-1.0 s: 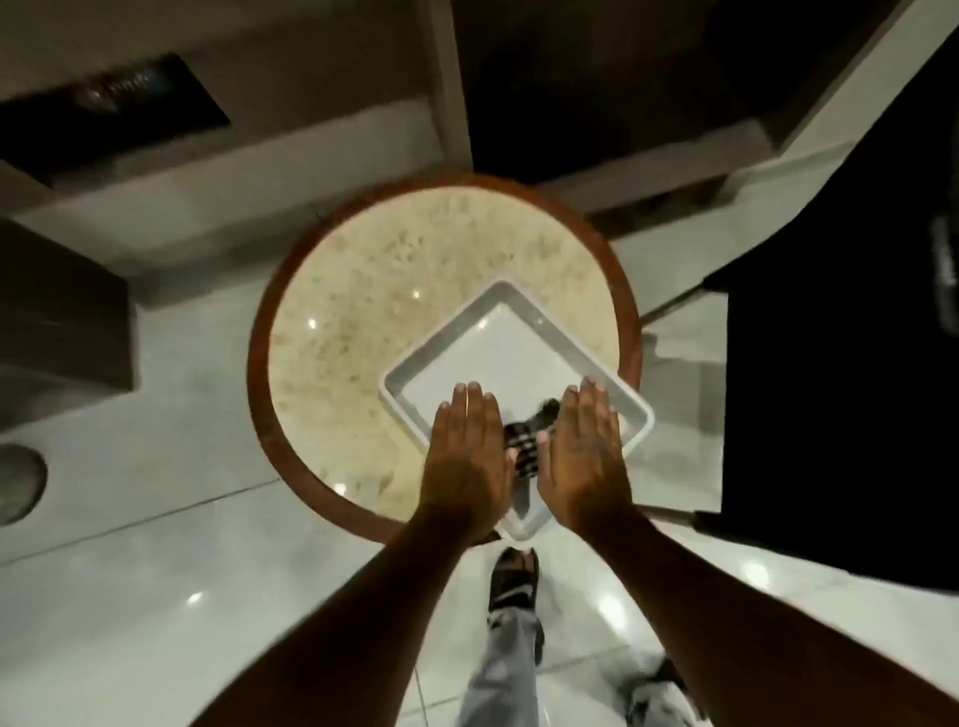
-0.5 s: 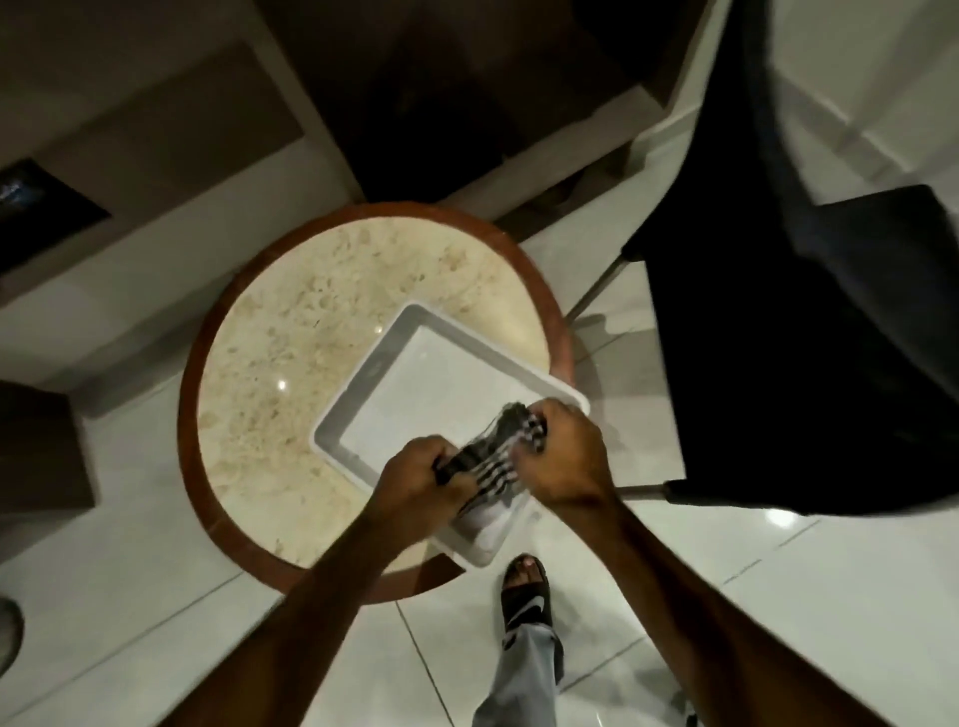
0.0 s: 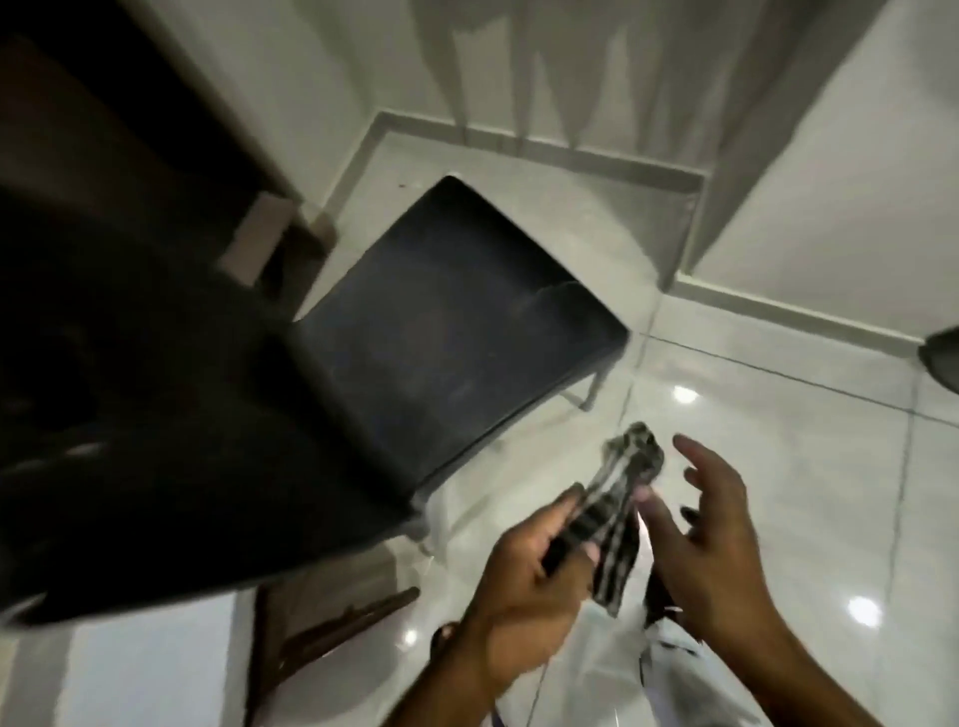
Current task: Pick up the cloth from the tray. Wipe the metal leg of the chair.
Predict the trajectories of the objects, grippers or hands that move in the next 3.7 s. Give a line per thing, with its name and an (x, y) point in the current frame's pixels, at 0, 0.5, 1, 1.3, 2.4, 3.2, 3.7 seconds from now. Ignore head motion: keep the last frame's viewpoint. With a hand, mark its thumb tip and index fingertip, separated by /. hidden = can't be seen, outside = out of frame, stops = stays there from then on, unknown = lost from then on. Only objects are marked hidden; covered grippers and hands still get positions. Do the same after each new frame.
black and white checkered cloth: (611, 510) (680, 398) (633, 370) (608, 360) (569, 396) (528, 452) (514, 518)
left hand: (595, 548)/(603, 495) (700, 424)/(697, 430) (601, 365)/(599, 359) (597, 362)/(592, 357) (585, 361)/(596, 360) (593, 343)/(616, 342) (427, 486)/(447, 476)
right hand: (631, 495)/(660, 445) (681, 396)/(653, 394) (613, 398)/(652, 367) (591, 384)/(626, 359) (572, 398)/(587, 392) (507, 476)/(542, 448) (497, 547)/(531, 513)

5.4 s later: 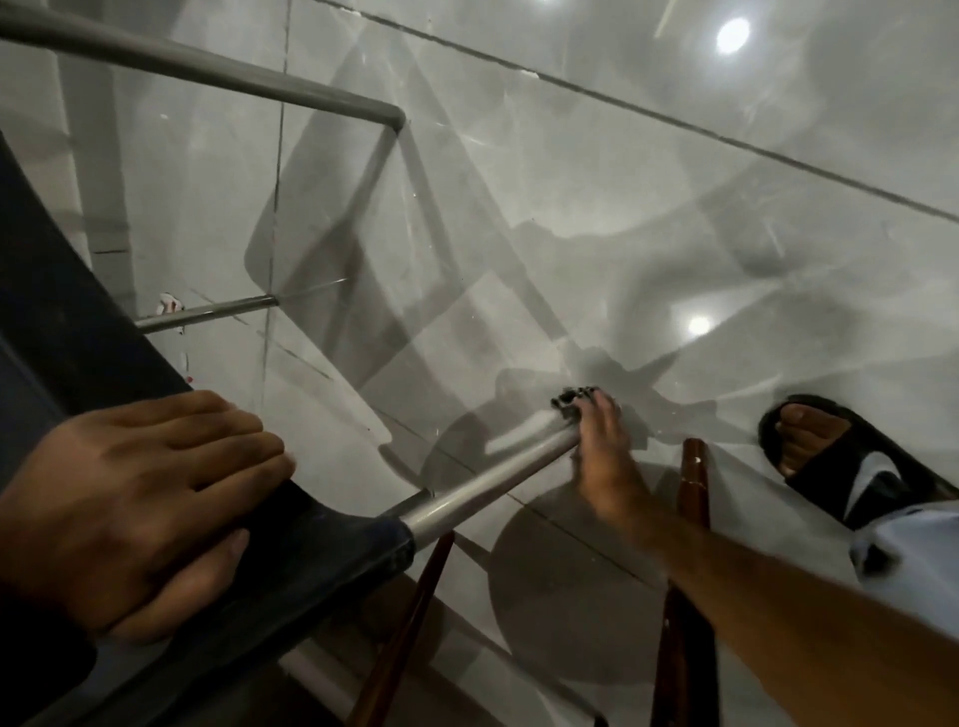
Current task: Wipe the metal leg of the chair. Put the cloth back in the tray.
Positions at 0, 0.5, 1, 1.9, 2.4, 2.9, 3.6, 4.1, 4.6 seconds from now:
black and white checkered cloth: hidden (498, 490) (586, 448) (576, 462) (637, 696) hidden hidden outside outside
left hand: (217, 552)/(253, 484) (242, 529)/(271, 470) (275, 516)/(284, 460) (267, 527)/(271, 473) (277, 441)/(270, 421) unknown

